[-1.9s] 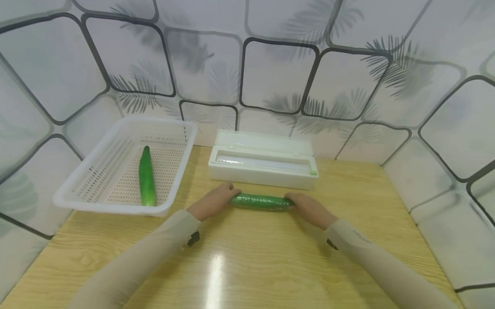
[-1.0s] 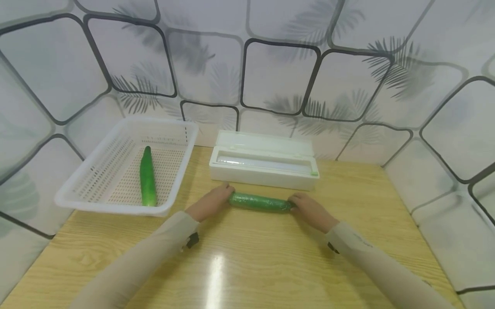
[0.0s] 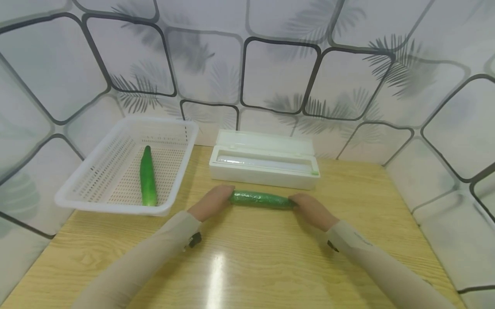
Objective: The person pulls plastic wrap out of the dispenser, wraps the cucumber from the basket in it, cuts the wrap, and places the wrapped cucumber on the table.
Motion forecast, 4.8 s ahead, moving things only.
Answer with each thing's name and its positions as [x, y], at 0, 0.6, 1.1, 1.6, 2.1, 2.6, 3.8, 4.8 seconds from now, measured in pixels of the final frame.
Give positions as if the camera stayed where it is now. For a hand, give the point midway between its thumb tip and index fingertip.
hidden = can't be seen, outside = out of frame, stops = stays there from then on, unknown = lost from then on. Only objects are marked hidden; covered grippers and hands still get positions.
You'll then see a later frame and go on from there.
left hand: [233, 198] [234, 196] [235, 198] [239, 189] [235, 189] [232, 194] [231, 194] [227, 165]
right hand: [291, 203] [292, 201] [291, 199] [292, 198] [292, 201] [291, 199] [270, 199] [267, 201]

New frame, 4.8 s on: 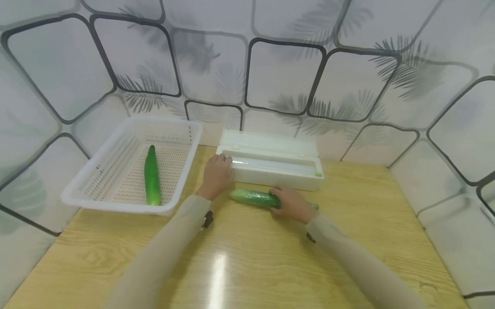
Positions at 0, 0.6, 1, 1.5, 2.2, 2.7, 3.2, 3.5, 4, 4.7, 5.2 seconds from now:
green cucumber: [269, 200] [346, 207] [367, 210] [367, 211] [377, 219] stops
clear plastic wrap sheet: hidden hidden hidden hidden hidden hidden [271, 167] [271, 165] [271, 162] [271, 160] [272, 157]
left hand: [231, 165] [231, 165] [231, 165] [230, 165] [240, 163] [245, 170] [246, 169] [244, 164] [235, 156] [235, 148] [233, 145]
right hand: [270, 201] [340, 208] [364, 212] [360, 209] [334, 183] [295, 176] [293, 175] [295, 168] [307, 164] [311, 158] [313, 155]

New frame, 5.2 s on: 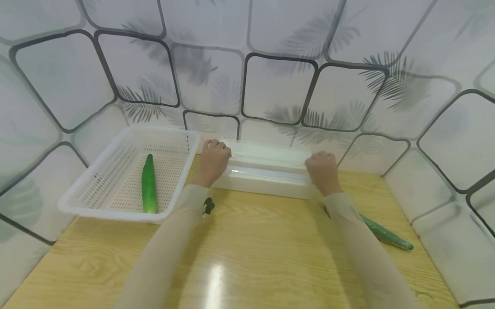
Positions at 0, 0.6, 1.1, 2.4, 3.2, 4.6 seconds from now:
clear plastic wrap sheet: [268, 165] [269, 163] [269, 162] [271, 162] [272, 163] [261, 208]
left hand: [230, 153] [228, 149] [226, 146] [225, 146] [223, 147] [217, 223]
right hand: [307, 163] [311, 158] [313, 154] [321, 154] [326, 155] [300, 236]

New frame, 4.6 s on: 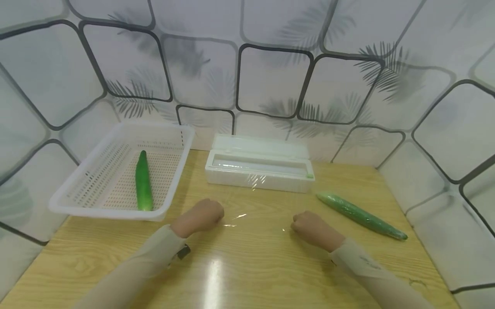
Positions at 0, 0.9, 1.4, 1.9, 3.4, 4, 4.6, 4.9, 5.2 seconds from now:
green cucumber: [143, 183] [143, 183] [143, 183] [143, 183] [148, 182] [147, 177] [140, 151] [160, 146] [206, 157]
right hand: [296, 230] [295, 226] [294, 226] [304, 184] [313, 167] [313, 167] [314, 167] [314, 167] [318, 159]

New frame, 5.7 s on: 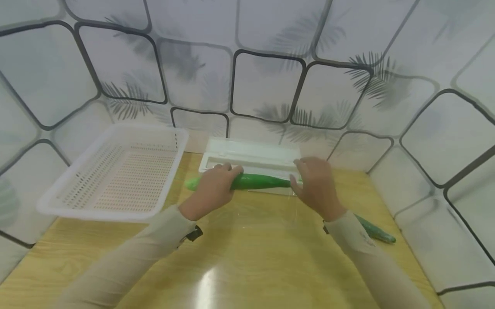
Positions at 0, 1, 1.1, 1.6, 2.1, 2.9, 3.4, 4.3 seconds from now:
green cucumber: [239, 181] [242, 203] [242, 204] [243, 213] [248, 213] stops
clear plastic wrap sheet: [249, 209] [249, 209] [249, 209] [249, 209] [249, 209] [249, 191] stops
left hand: [235, 180] [226, 204] [225, 206] [224, 214] [238, 212] [241, 212] [246, 210] [240, 218]
right hand: [293, 169] [272, 205] [270, 207] [268, 215] [269, 216] [290, 226] [290, 217] [291, 215]

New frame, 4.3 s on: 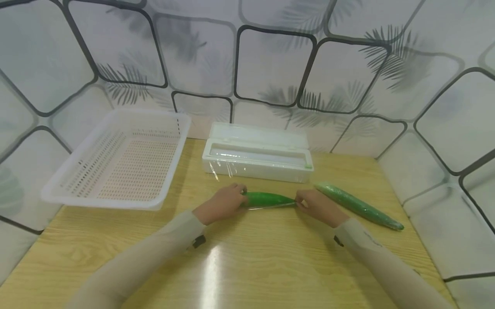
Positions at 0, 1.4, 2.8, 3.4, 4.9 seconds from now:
green cucumber: [254, 200] [255, 197] [255, 194] [255, 193] [250, 190]
left hand: [246, 207] [244, 198] [249, 194] [250, 192] [216, 193]
right hand: [297, 204] [298, 201] [282, 199] [283, 196] [269, 190]

